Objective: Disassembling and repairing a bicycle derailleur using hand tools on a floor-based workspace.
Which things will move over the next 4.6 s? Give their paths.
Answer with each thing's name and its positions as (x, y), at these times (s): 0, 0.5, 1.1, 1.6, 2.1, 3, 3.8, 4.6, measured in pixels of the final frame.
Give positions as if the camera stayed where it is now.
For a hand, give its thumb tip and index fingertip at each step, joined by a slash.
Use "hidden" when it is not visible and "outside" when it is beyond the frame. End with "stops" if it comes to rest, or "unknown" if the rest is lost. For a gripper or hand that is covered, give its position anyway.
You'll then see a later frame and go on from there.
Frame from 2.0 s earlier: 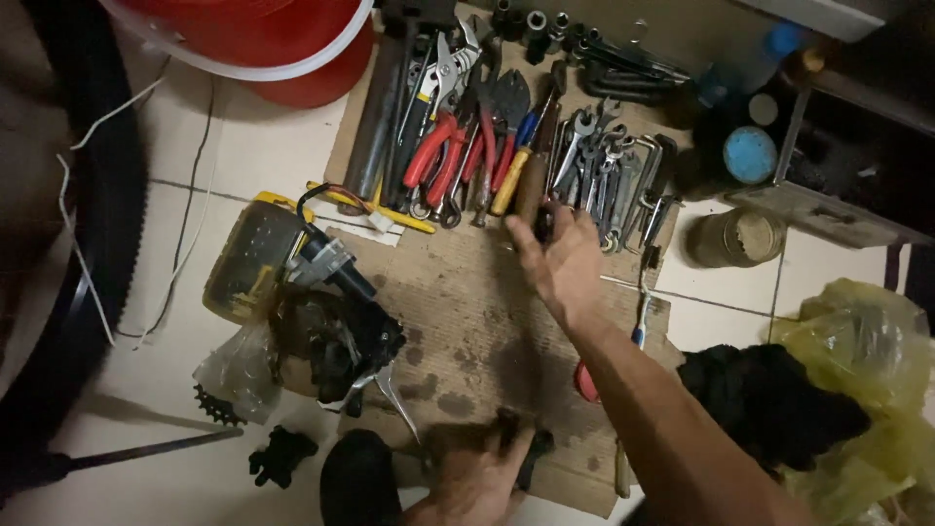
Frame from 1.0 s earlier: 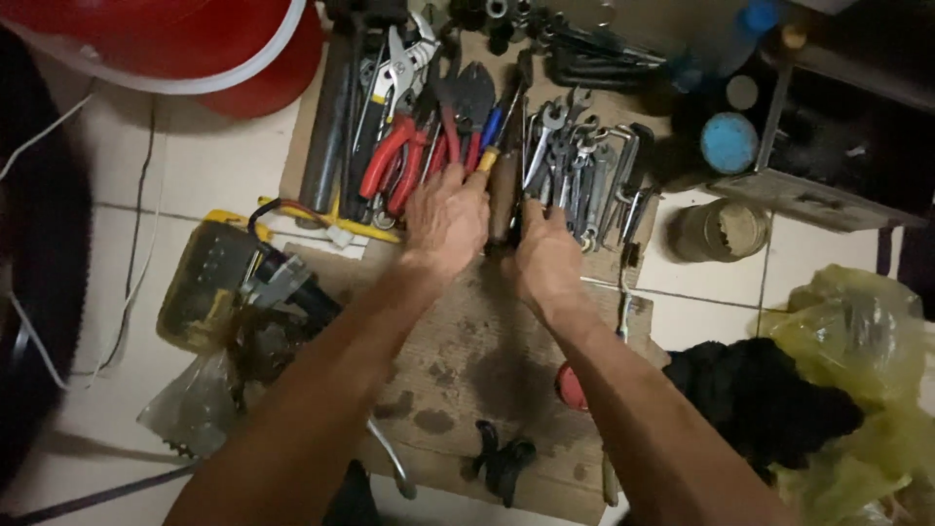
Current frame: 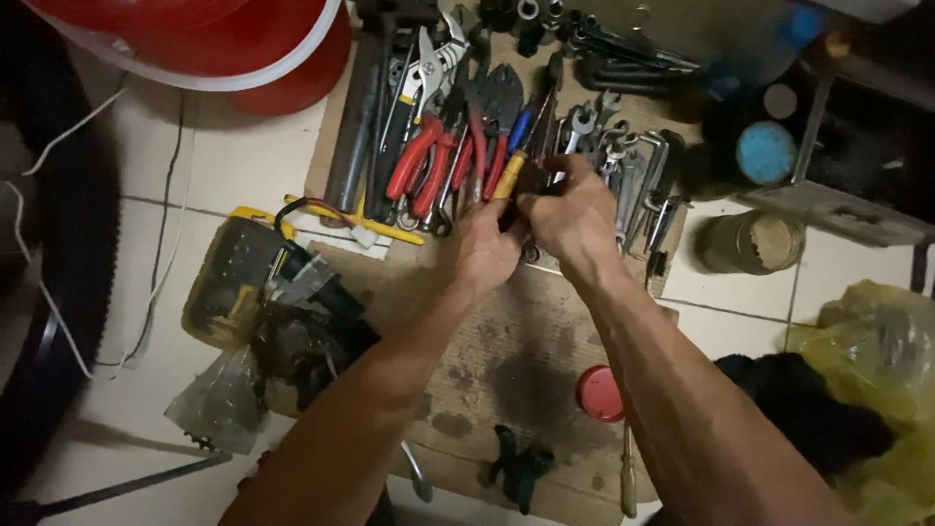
wooden-handled screwdriver: (532, 172) (535, 174) (542, 174) (547, 180) (570, 240) (596, 271) (668, 341) (729, 352)
long silver combination wrench: (571, 148) (571, 148) (571, 148) (571, 148) (571, 148) (571, 148) (586, 193) (604, 218)
left hand: (526, 219)/(518, 212) (524, 199)/(513, 192) (503, 191)/(518, 183) (502, 188)/(516, 180) (530, 194)/(537, 182) (533, 213)/(535, 196) (604, 273)/(584, 200) (574, 244)/(561, 269)
right hand: (514, 205)/(536, 170) (510, 208)/(541, 203) (535, 193)/(539, 194) (557, 204)/(547, 216) (598, 283)/(575, 277) (597, 313)/(612, 291) (707, 399)/(679, 376) (770, 421)/(737, 374)

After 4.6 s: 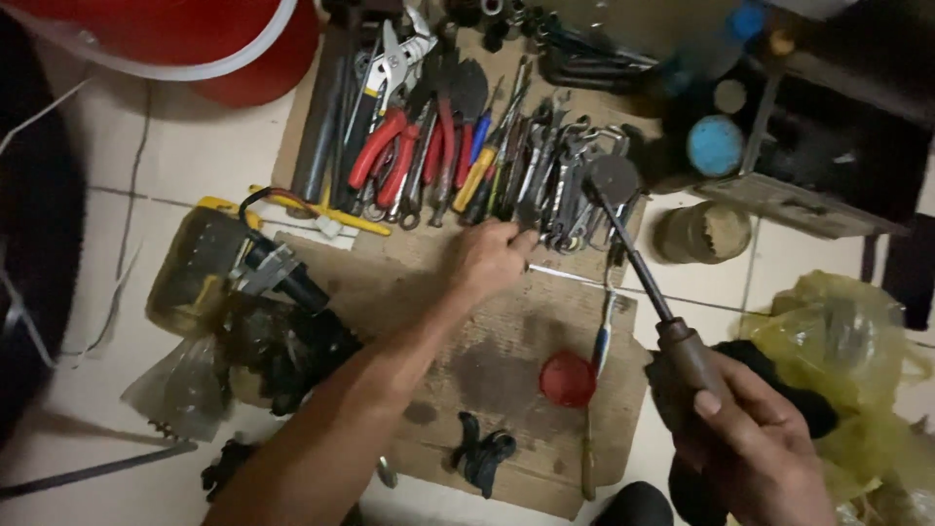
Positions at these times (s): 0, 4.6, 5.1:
small blue screwdriver: (484, 123) hidden (505, 101)
long silver combination wrench: (549, 205) (507, 208) (507, 208)
left hand: (534, 234)/(523, 259) (487, 98)/(483, 108) (505, 69)/(501, 51)

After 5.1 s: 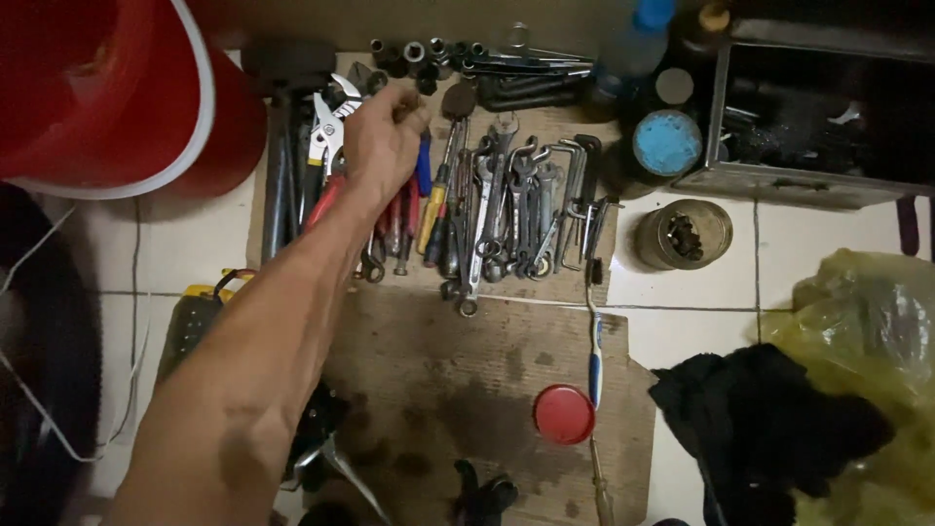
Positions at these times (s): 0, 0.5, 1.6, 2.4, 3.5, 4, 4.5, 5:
wooden-handled screwdriver: hidden (690, 515) (588, 462) stops
small blue screwdriver: (424, 146) (464, 323) outside outside outside outside outside outside
left hand: (426, 113)/(420, 96) (475, 276)/(490, 251) outside outside outside outside outside outside

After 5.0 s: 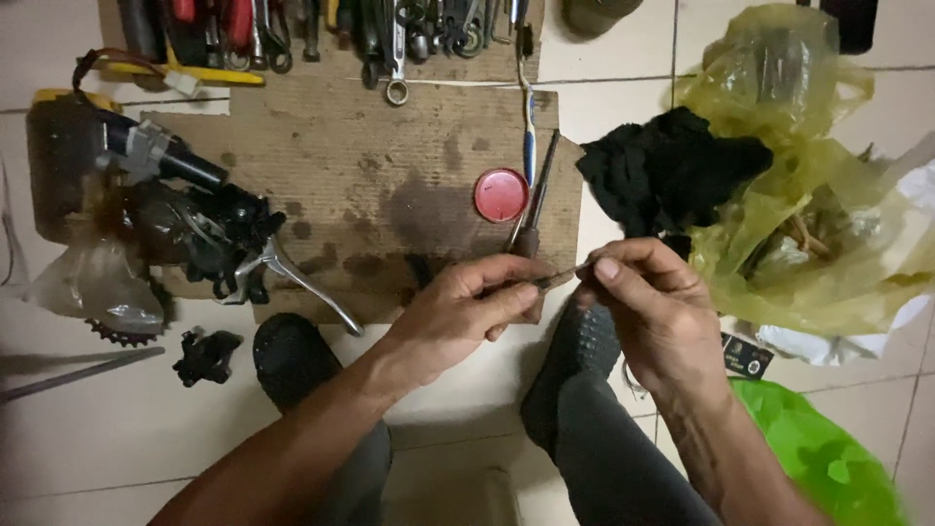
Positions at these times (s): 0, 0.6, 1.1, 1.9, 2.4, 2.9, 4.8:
small blue screwdriver: (541, 282) (511, 296) (443, 280) (160, 46) outside (169, 13) outside
left hand: (536, 288)/(553, 269) (523, 306)/(529, 309) (466, 281)/(475, 282) (181, 27)/(183, 31) outside/(205, 7) outside outside
right hand: (604, 271)/(600, 259) (583, 274)/(575, 281) (587, 246)/(577, 246) (574, 260)/(562, 274) (588, 267)/(581, 274) (572, 256)/(562, 266) (580, 273)/(570, 281)

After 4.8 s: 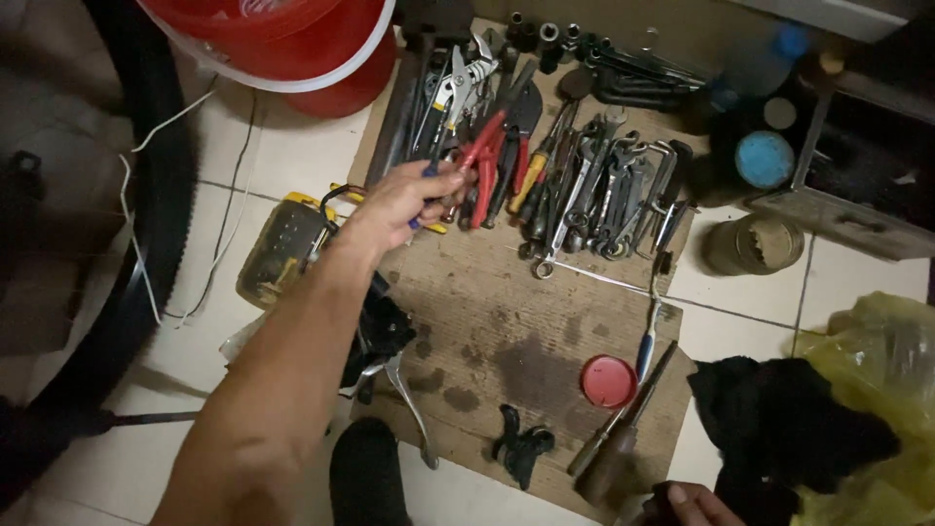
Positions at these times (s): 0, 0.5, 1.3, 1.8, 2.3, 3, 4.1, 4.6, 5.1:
small blue screwdriver: (431, 172) (474, 160) (607, 433) (563, 415) (531, 479) outside outside outside outside
red-handled combination pliers: (491, 129) (550, 109) (722, 399) (773, 442) outside outside outside outside outside
left hand: (459, 180)/(466, 181) (518, 175)/(526, 172) (654, 480)/(634, 476) (586, 426)/(574, 431) (552, 510)/(563, 472) outside outside unknown
right hand: (669, 488)/(656, 491) (691, 467)/(684, 434) (682, 414)/(670, 403) (724, 463)/(740, 444) outside outside outside outside outside

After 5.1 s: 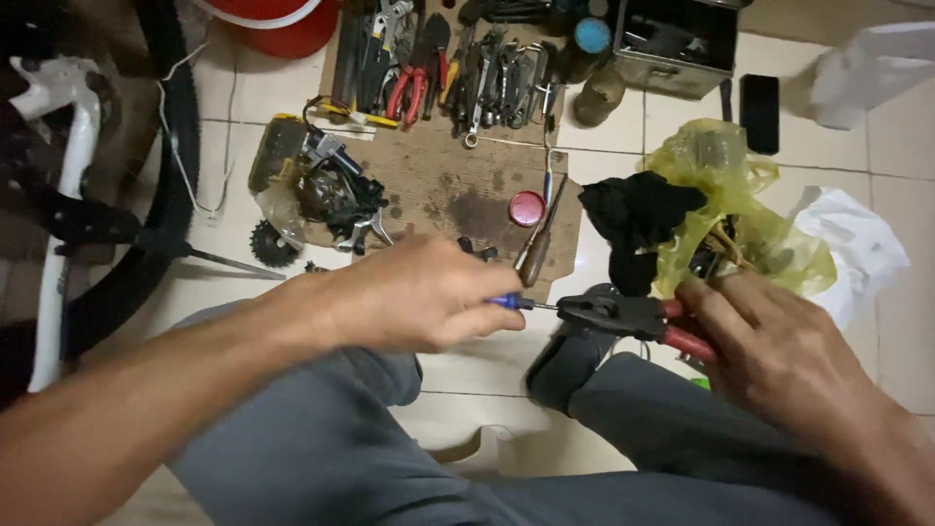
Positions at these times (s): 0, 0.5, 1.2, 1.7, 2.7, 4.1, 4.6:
small blue screwdriver: (516, 302) (520, 292) (512, 279) (513, 281) (569, 195) (500, 261) (443, 261)
red-handled combination pliers: (657, 320) (658, 313) (647, 301) (643, 297) (693, 249) (681, 234) (646, 208)
left hand: (517, 323)/(479, 313) (516, 308)/(489, 299) (517, 293)/(484, 276) (516, 296)/(495, 279) (578, 209)/(589, 197) (539, 224)/(562, 239) (420, 108)/(437, 96)
right hand: (670, 334)/(683, 292) (676, 329)/(686, 294) (681, 323)/(678, 295) (669, 313)/(669, 260) (667, 310)/(637, 290) (680, 283)/(668, 271) (637, 249)/(620, 242)

